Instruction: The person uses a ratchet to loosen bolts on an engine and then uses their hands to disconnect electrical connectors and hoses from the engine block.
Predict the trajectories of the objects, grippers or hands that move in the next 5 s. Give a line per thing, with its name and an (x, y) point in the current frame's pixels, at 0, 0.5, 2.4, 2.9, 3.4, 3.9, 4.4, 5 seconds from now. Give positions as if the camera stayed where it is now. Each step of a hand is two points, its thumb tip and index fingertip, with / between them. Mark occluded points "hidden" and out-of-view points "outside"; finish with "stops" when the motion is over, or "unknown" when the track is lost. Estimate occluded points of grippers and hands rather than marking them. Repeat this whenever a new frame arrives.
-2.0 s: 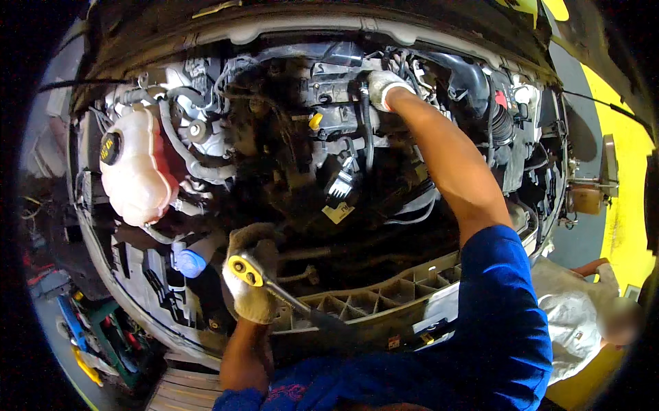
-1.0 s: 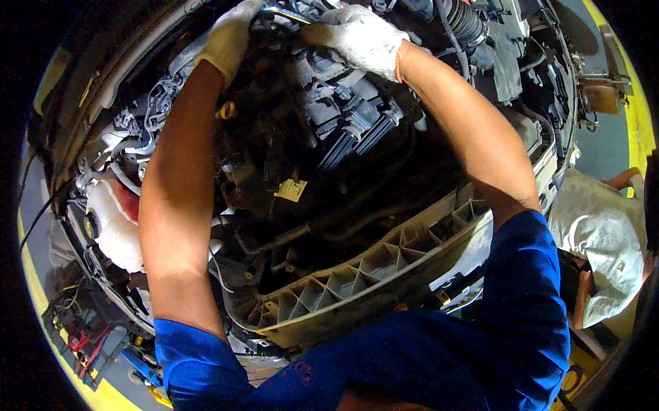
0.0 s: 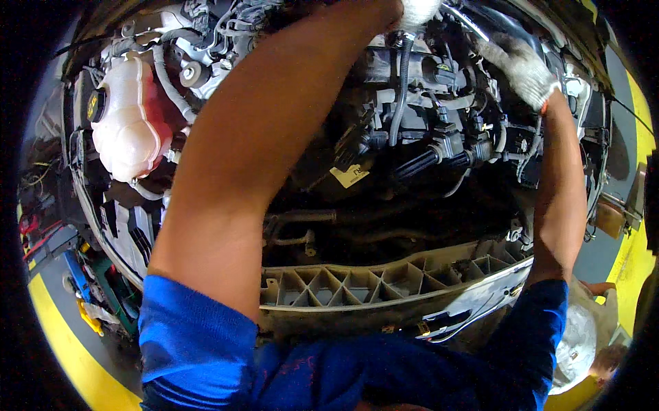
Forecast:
ratchet wrench with extension and socket: (474, 28) (450, 22) (467, 28) (452, 14) (452, 17) (533, 43) (480, 14) (508, 53)
left hand: outside/(422, 1) outside outside outside (387, 39)/(383, 33) (428, 37)/(442, 19) (372, 29)/(373, 11) (342, 27)/(339, 18)
right hand: (476, 42)/(483, 44) (457, 51)/(454, 55) (480, 45)/(487, 53) (458, 31)/(473, 23) (445, 16)/(461, 18) (518, 48)/(530, 44) (454, 14)/outside (489, 39)/(493, 43)

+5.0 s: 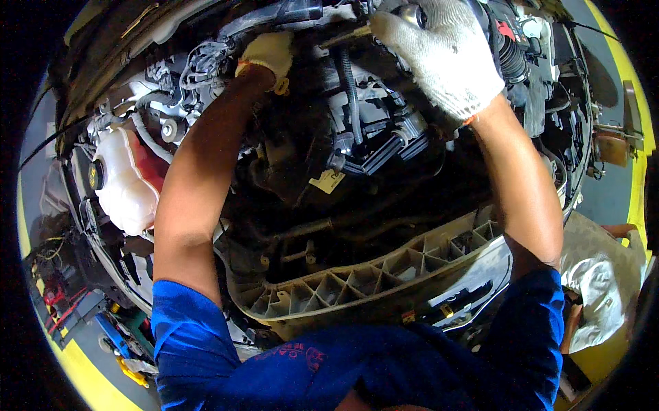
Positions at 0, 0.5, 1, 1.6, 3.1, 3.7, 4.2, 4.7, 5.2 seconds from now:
ratchet wrench with extension and socket: (410, 17) (323, 10) (282, 21) (326, 1) (326, 2) (321, 6) (318, 10) (306, 10) (308, 3)
left hand: (288, 49)/(284, 42) (277, 56)/(280, 47) (290, 19)/(290, 8) (293, 7)/outside outside (271, 1)/(267, 5) (272, 9)/(266, 8) (293, 52)/(293, 37) (299, 51)/(287, 37)
right hand: (382, 14)/(394, 15) (309, 23)/(323, 15) (280, 17)/(292, 11) (338, 19)/(347, 4) (349, 2)/outside outside/(368, 3) (328, 8)/(360, 5) (276, 21)/(304, 5) outside

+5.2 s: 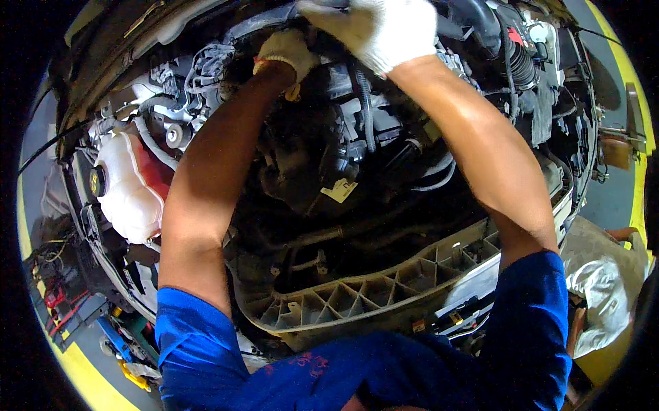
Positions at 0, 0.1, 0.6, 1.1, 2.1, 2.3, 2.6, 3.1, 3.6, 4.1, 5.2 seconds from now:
ratchet wrench with extension and socket: (335, 4) (393, 11) (442, 34) (339, 18) (261, 19) (254, 20) (249, 36) (260, 48) (288, 14) (284, 17) (278, 44)
left hand: (314, 53)/(302, 39) (314, 48)/(297, 39) (259, 52)/(242, 50) (259, 62)/(260, 55) (250, 20)/(259, 19) (250, 21)/(249, 17) (243, 20)/(253, 20) (252, 27)/(248, 21) (240, 35)/(246, 22) (246, 27)/(239, 26) (263, 26)/(265, 15)
right hand: outside outside (400, 36)/(436, 23) (319, 31)/(349, 17) (255, 27)/(263, 17) (261, 25)/(263, 16) (252, 96)/(244, 69) (262, 104)/(274, 79) (307, 28)/(316, 20) (309, 16)/outside (273, 72)/(295, 65)

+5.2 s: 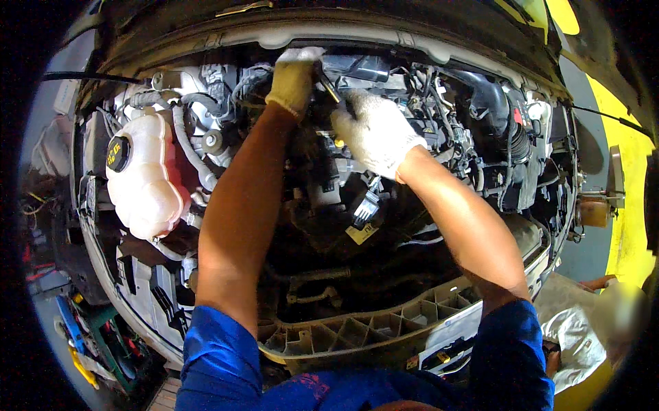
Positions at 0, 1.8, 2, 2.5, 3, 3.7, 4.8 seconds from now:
ratchet wrench with extension and socket: (332, 89) (340, 83) (344, 75) (349, 72) (338, 68) hidden hidden
left hand: (315, 67)/(320, 57) (314, 58)/(307, 53) (312, 61)/(317, 51) (312, 55)/(316, 58) (300, 36)/(312, 43) (322, 48)/(327, 52) (312, 46)/(317, 42)
right hand: (335, 115)/(347, 114) (349, 112)/(359, 107) (363, 97)/(373, 94) (375, 88)/(379, 83) (363, 76)/(384, 70) (381, 89)/(384, 93) (379, 56)/(384, 58)

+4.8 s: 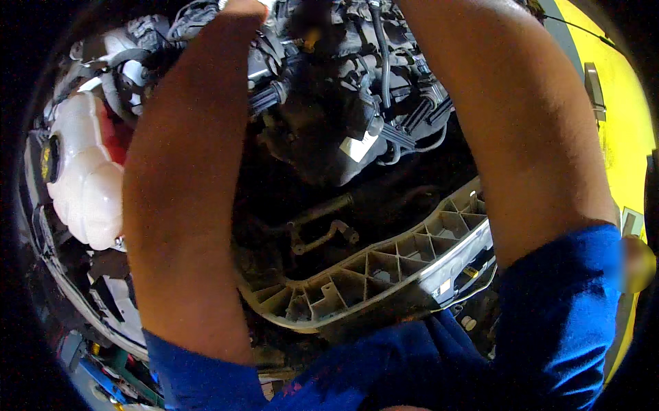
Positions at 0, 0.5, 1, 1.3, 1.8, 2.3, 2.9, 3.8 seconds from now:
ratchet wrench with extension and socket: hidden hidden outside outside outside (590, 193) (561, 273) (458, 354)
left hand: outside outside outside outside (267, 21)/(263, 19) (254, 16)/(249, 13) outside/(248, 410) (449, 371)/(456, 356)
right hand: outside outside outside outside outside (591, 184)/(590, 172) (555, 280)/(560, 265) (459, 356)/(461, 352)

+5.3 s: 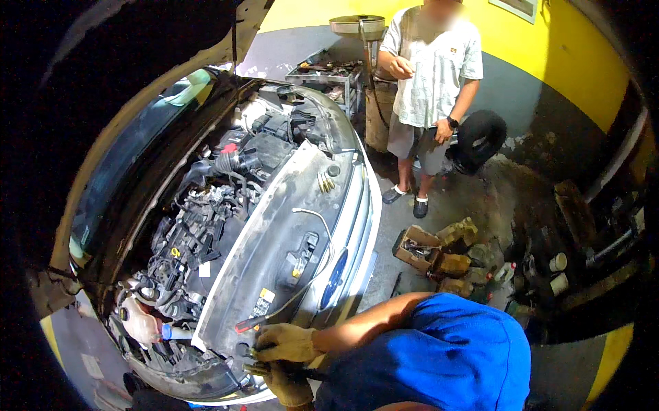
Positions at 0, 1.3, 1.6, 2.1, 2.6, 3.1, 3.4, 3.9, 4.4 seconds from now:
ratchet wrench with extension and socket: (283, 370) outside outside outside outside outside outside outside outside
left hand: (270, 358)/(268, 351) outside outside (250, 410)/outside (248, 404)/outside outside outside outside outside
right hand: (262, 362)/(262, 353) (413, 372)/(408, 369) (409, 381)/(406, 373) (417, 366)/(414, 357) (383, 330)/(371, 324) (316, 232)/(307, 233) (268, 223)/(271, 231) (240, 200)/(241, 210) (265, 346)/(271, 340)

